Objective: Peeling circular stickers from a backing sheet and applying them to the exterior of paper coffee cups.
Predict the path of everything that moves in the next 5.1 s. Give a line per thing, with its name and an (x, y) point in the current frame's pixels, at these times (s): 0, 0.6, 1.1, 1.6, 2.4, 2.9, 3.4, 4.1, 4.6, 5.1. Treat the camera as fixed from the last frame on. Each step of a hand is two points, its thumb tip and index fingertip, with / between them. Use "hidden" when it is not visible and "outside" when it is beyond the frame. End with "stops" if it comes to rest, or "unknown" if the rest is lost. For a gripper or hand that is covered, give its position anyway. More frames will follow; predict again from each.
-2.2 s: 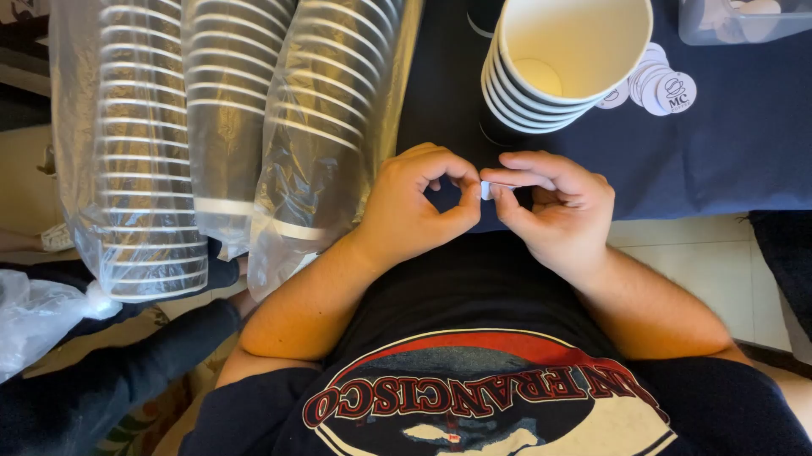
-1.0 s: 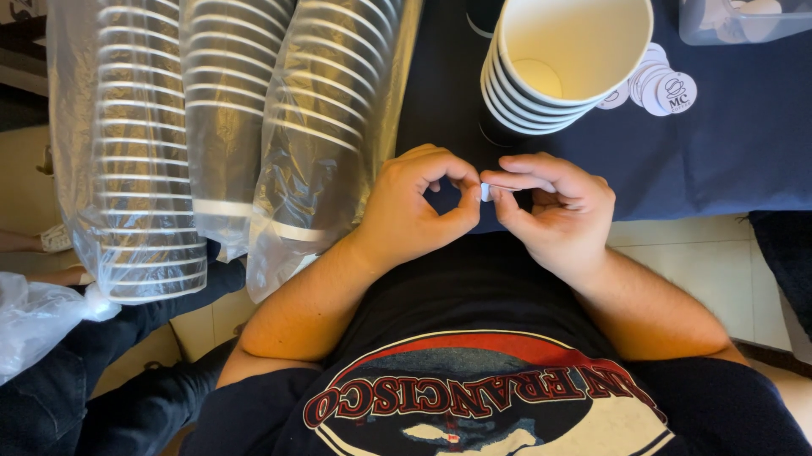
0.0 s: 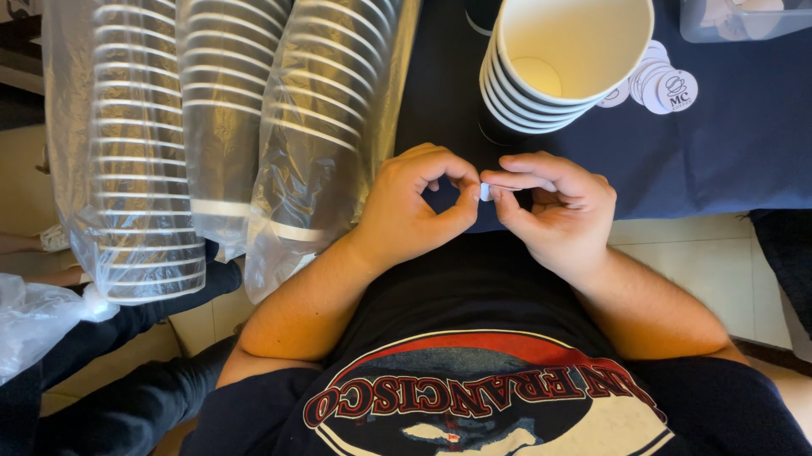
round white sticker: (487, 191) (486, 194) (499, 186) (498, 188) (488, 174) (489, 179) (492, 182) (485, 193) (482, 196) (506, 209)
left hand: (479, 189)/(476, 190) (479, 188)/(472, 192) (485, 190)/(478, 184) (494, 188)/(484, 175) (478, 169)/(473, 173) (475, 165)/(470, 169) (483, 171)/(475, 173) (476, 173)/(470, 175) (475, 180)/(471, 181) (490, 201)/(487, 198)
right hand: (491, 188)/(503, 163) (491, 191)/(501, 165) (500, 192)/(526, 158) (500, 178)/(512, 173) (494, 184)/(493, 174) (497, 187)/(496, 176) (493, 197)/(500, 167) (486, 211)/(491, 194) (482, 215)/(487, 200) (515, 224)/(524, 217)

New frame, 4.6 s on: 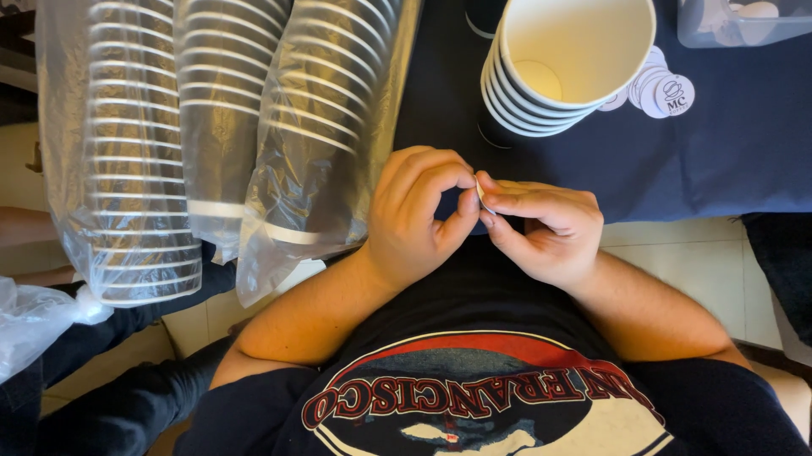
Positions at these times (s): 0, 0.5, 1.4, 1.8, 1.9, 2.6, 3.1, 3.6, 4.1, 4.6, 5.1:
round white sticker: (483, 199) (507, 212) (519, 258) (517, 260) (519, 260) (522, 253) (515, 258) (514, 259) (522, 244) (518, 227) (517, 229)
left hand: (476, 183)/(473, 184) (493, 205)/(489, 202) (498, 231)/(499, 231) (503, 239)/(498, 241) (502, 238)/(497, 240) (499, 231)/(496, 234) (492, 227)/(485, 235) (494, 237)/(489, 238) (501, 238)/(497, 232) (492, 232)/(495, 229) (492, 236)/(489, 239)
right hand: (482, 218)/(488, 203) (515, 227)/(524, 220) (517, 269)/(539, 267) (512, 273)/(535, 271) (515, 272)/(538, 270) (519, 258)/(545, 261) (516, 266)/(536, 268) (514, 271)/(533, 272) (522, 248)/(549, 251) (522, 229)/(544, 203) (513, 236)/(526, 200)

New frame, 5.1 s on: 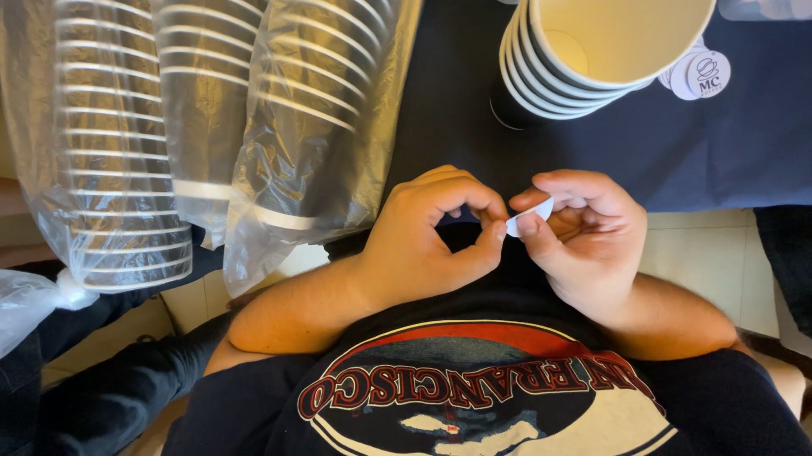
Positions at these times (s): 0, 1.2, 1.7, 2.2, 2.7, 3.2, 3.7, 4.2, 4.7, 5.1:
round white sticker: (530, 215) (534, 217) (537, 209) (536, 209) (531, 216) (526, 216) (537, 208) (527, 216) (513, 206) (520, 216)
left hand: (505, 223)/(501, 226) (504, 222)/(507, 226) (513, 221)/(513, 224) (513, 224)/(512, 224) (503, 223)/(503, 227) (498, 223)/(499, 227) (516, 230)/(514, 216) (506, 215)/(506, 214) (496, 195)/(498, 195) (489, 224)/(502, 215)
right hand: (525, 222)/(541, 183) (524, 223)/(532, 203) (531, 217)/(535, 191) (529, 218)/(537, 195) (522, 223)/(533, 207) (516, 223)/(527, 206) (530, 211)/(543, 195) (545, 208)/(540, 200) (531, 205)/(531, 198) (525, 229)/(540, 234)

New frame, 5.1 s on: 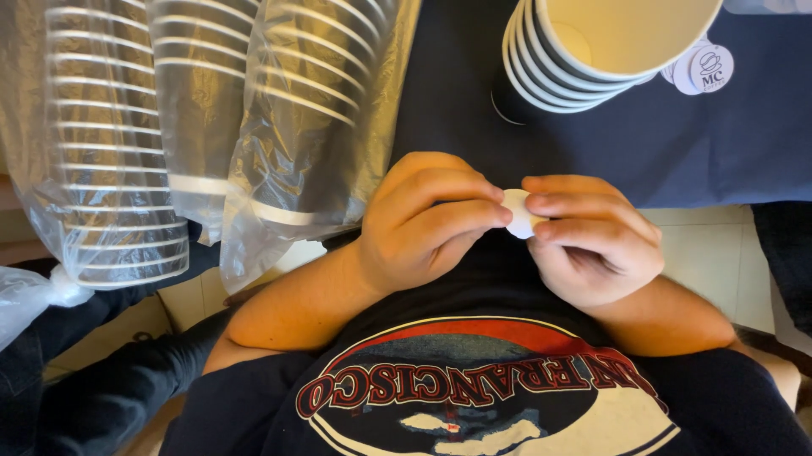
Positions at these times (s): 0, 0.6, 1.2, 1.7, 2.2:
left hand: (491, 220)/(503, 211) (502, 182)/(494, 164) (507, 184)/(502, 172) stops
right hand: (526, 226)/(541, 231) (649, 75)/(639, 65) outside outside (603, 2)/outside

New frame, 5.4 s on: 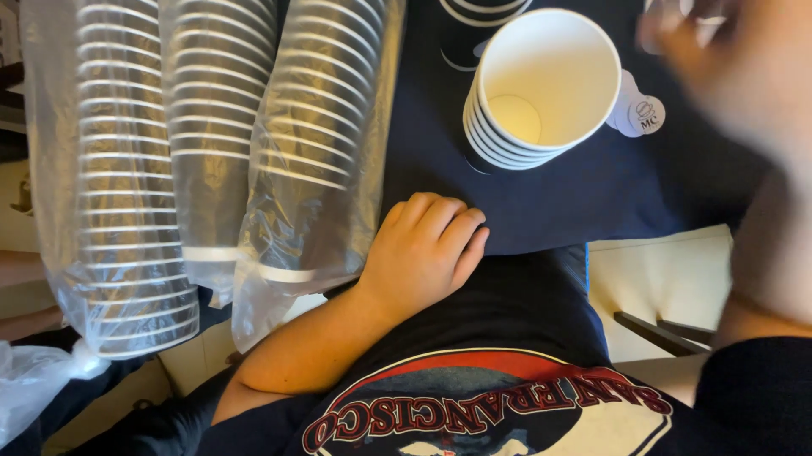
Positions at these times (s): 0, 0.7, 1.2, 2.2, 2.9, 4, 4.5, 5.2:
round white MC logo sticker: (647, 114) (662, 123) (479, 237) (469, 230) (469, 230) (465, 238) stops
left hand: (483, 230)/(477, 218) (482, 227)/(476, 218) (465, 230)/(460, 225) (462, 229)/(457, 223) (462, 231)/(461, 231) (456, 235)/(458, 238) (464, 234)/(460, 236) (463, 239)/(458, 238)
right hand: (669, 17)/(659, 36) (685, 129)/(673, 117) (471, 239)/(487, 237) (471, 238)/(474, 231) (475, 244)/(474, 241) (475, 247)/(475, 247) stops

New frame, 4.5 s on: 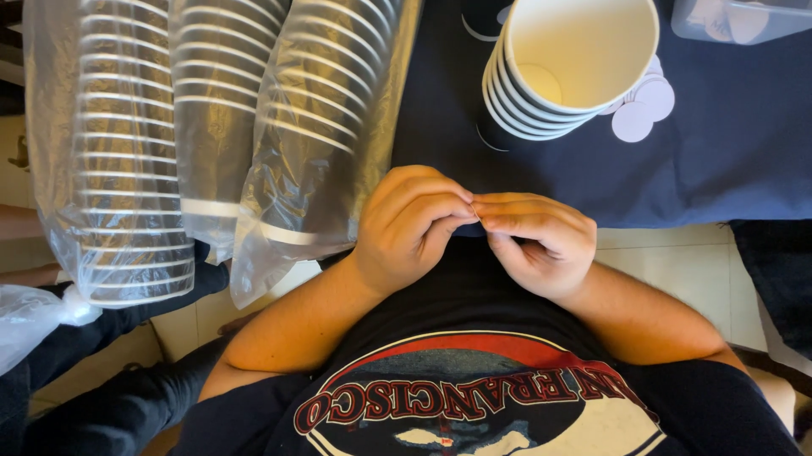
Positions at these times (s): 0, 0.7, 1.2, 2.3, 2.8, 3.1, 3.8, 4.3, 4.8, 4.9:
left hand: (475, 206)/(470, 209) (473, 211)/(468, 211) (475, 207)/(467, 210) (458, 204)/(471, 209) (464, 207)/(471, 208) (468, 209)/(471, 210) (472, 210)/(469, 210) (468, 220)/(464, 217) stops

